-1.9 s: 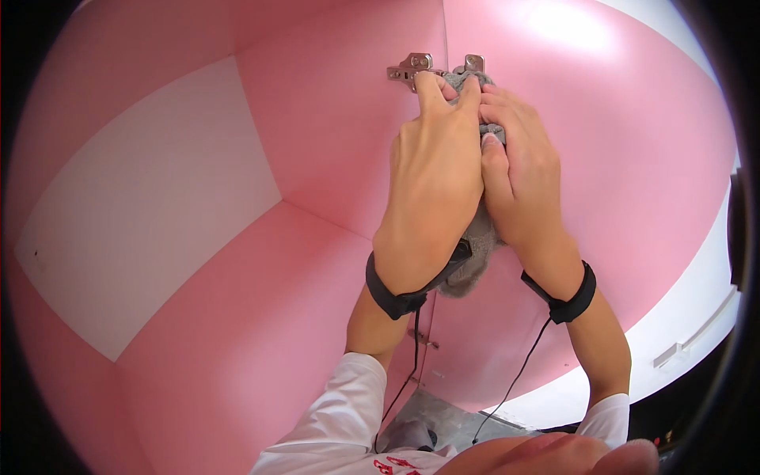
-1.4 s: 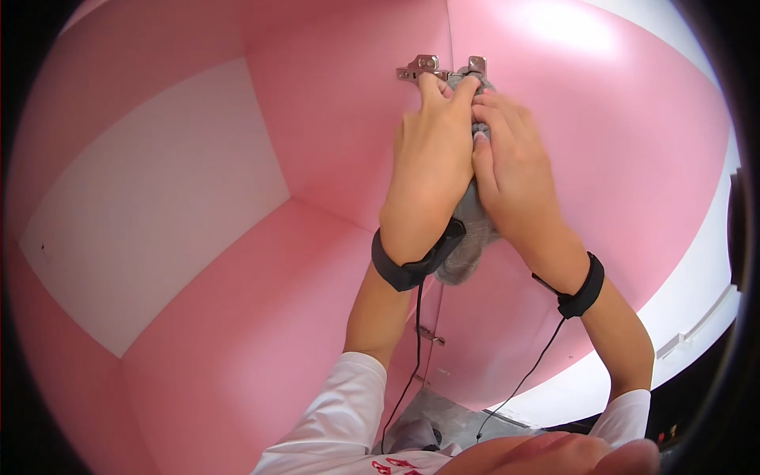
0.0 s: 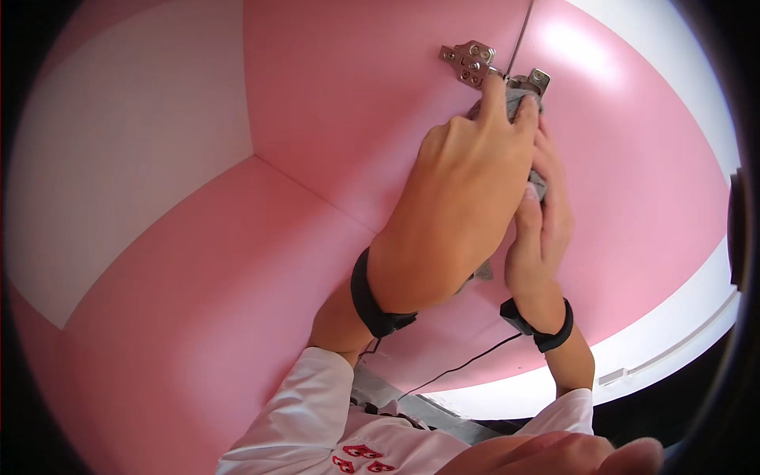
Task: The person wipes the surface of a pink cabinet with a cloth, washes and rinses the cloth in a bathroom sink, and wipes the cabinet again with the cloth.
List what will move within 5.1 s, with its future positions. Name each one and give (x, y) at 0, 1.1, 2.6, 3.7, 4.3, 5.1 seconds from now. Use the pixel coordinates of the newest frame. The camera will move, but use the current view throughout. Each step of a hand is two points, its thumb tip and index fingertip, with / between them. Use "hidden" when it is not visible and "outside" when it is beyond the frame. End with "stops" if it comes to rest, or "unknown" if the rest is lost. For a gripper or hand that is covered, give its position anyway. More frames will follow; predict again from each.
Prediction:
grey cloth: (526, 142) (554, 162) (628, 143) (549, 148) (554, 166) (534, 193)
left hand: (503, 169)/(507, 112) (528, 155)/(530, 105) (595, 129)/(622, 91) (539, 134)/(554, 103) (546, 155)/(561, 128) (520, 171)/(537, 157)
right hand: (527, 175)/(519, 133) (565, 152)/(547, 120) (626, 203)/(648, 157) (523, 188)/(566, 149) (527, 207)/(571, 165) (513, 215)/(538, 177)

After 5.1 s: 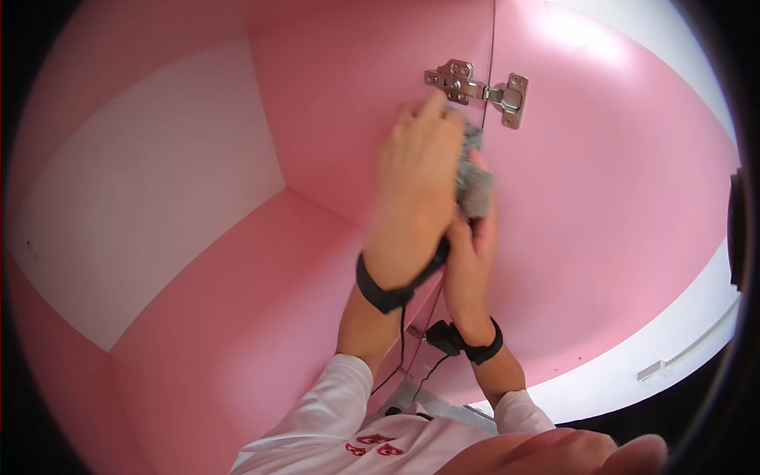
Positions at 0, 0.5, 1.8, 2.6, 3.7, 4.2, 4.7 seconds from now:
grey cloth: (470, 166) (412, 143) (513, 162) (491, 203) (598, 380) (557, 21) (561, 37)
left hand: (443, 145)/(462, 123) (392, 126)/(410, 97) (479, 133)/(495, 107) (462, 169)/(481, 147) (581, 399)/(630, 350) (570, 44)/outside (596, 54)/outside
right hand: (447, 198)/(476, 146) (416, 187)/(434, 123) (492, 212)/(523, 140) (472, 246)/(505, 187) (622, 356)/(599, 336) (639, 134)/(655, 64) (561, 97)/(604, 27)

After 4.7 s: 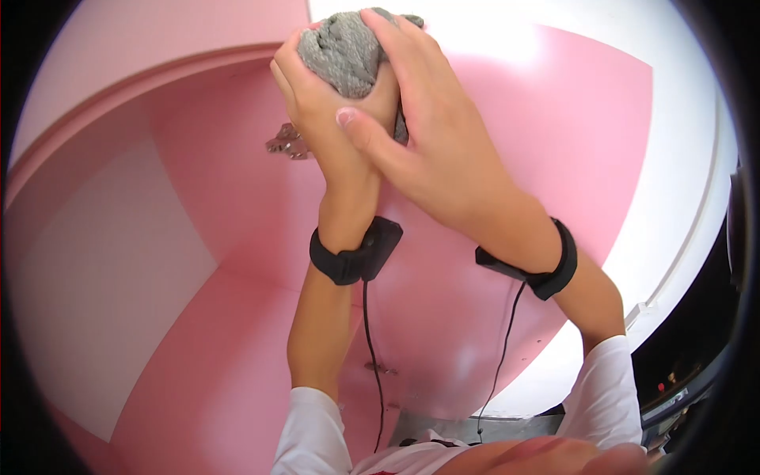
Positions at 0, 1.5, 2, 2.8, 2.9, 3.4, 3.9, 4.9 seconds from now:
grey cloth: (347, 57) (553, 84) (265, 108) (645, 118) (687, 148) (660, 97) (362, 79) (688, 161)
left hand: (398, 50)/(323, 27) (553, 99)/(535, 28) (355, 95)/(284, 76) (662, 132)/(632, 63) (693, 175)/(686, 124) (659, 132)/(659, 64) (449, 110)/(380, 58) (680, 184)/(694, 137)
right hand: (352, 113)/(381, 23) (552, 113)/(543, 14) (249, 134)/(231, 85) (628, 183)/(643, 81) (671, 223)/(690, 132) (681, 137)/(681, 72) (332, 132)/(306, 77) (698, 206)/(698, 127)

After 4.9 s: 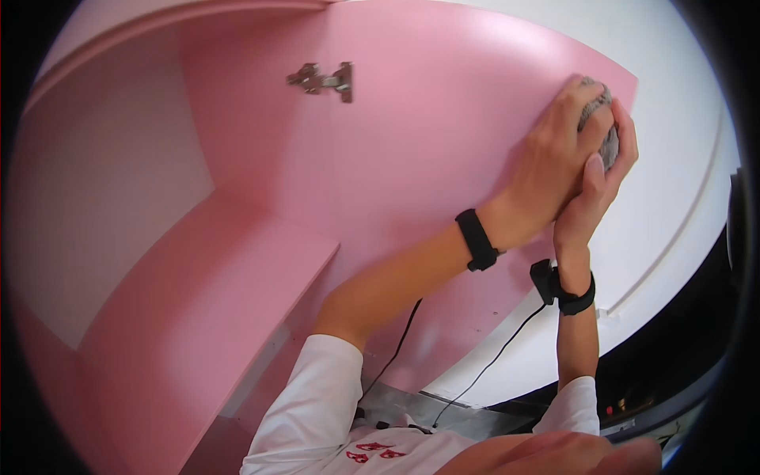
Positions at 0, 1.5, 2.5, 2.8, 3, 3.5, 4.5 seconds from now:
grey cloth: (600, 125) (614, 157) (306, 103) (331, 99) (487, 136) (595, 201) (570, 81)
left hand: (598, 146)/(606, 108) (622, 178)/(626, 148) (314, 97)/(296, 77) (351, 97)/(339, 74) (478, 119)/(469, 91) (602, 215)/(611, 201) (478, 164)/(474, 97)
right hand: (599, 148)/(616, 104) (614, 187)/(628, 140) (303, 111)/(297, 77) (320, 120)/(323, 76) (451, 141)/(470, 89) (595, 260)/(620, 228) (553, 88)/(561, 40)

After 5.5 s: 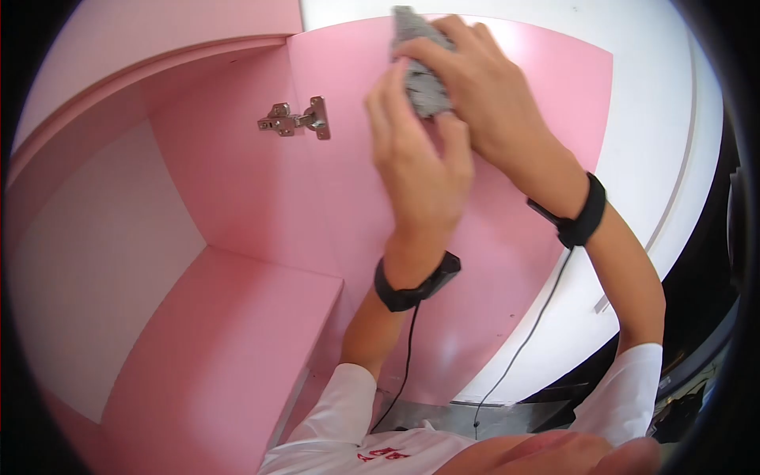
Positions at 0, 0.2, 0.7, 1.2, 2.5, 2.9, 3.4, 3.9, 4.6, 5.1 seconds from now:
grey cloth: (422, 69) (562, 132) (589, 176) (595, 191) (659, 227) (637, 223) (544, 213) (519, 214) (642, 230) (624, 299)
left hand: (451, 106)/(414, 57) (564, 174)/(553, 125) (590, 223)/(587, 176) (586, 228)/(583, 188) (649, 257)/(659, 229) (632, 261)/(631, 228) (559, 257)/(531, 219) (535, 256)/(485, 238) (632, 272)/(638, 234) (570, 360)/(573, 341)
right hand: (448, 85)/(424, 49) (557, 146)/(552, 113) (582, 188)/(584, 162) (584, 196)/(588, 179) (650, 234)/(657, 219) (629, 231)/(635, 218) (550, 225)/(543, 208) (530, 235)/(522, 219) (637, 242)/(640, 228) (622, 308)/(623, 289)

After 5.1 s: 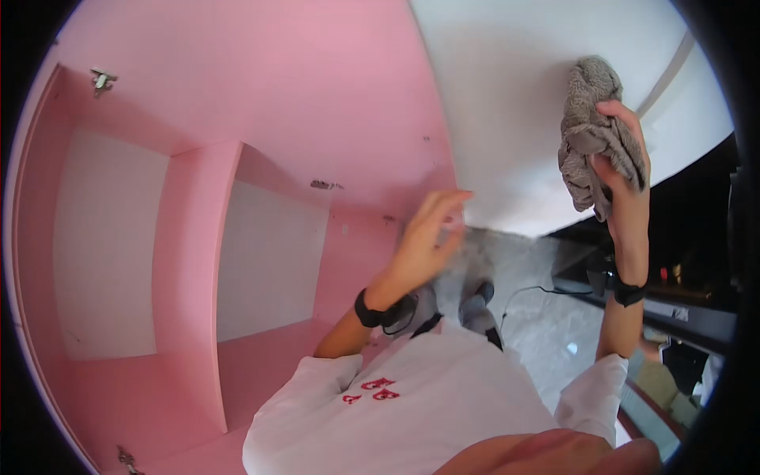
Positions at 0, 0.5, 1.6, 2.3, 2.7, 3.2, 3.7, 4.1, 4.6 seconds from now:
grey cloth: (596, 133) (466, 198) (411, 237) (457, 299) (430, 199) (84, 69) (84, 133) (49, 115) hidden
left hand: (458, 225)/(467, 191) (406, 251)/(395, 190) (399, 230)/(426, 196) (451, 299)/(459, 243) (311, 267)/(282, 164) (129, 201)/(48, 160) (103, 174)/(82, 163) (70, 155)/(47, 133) unknown
right hand: (589, 155)/(591, 105) (493, 187)/(478, 167) (393, 290)/(464, 163) (472, 341)/(479, 230) (400, 242)/(466, 149) (115, 63)/(56, 79) (105, 138)/(80, 154) (73, 110)/(41, 132) unknown

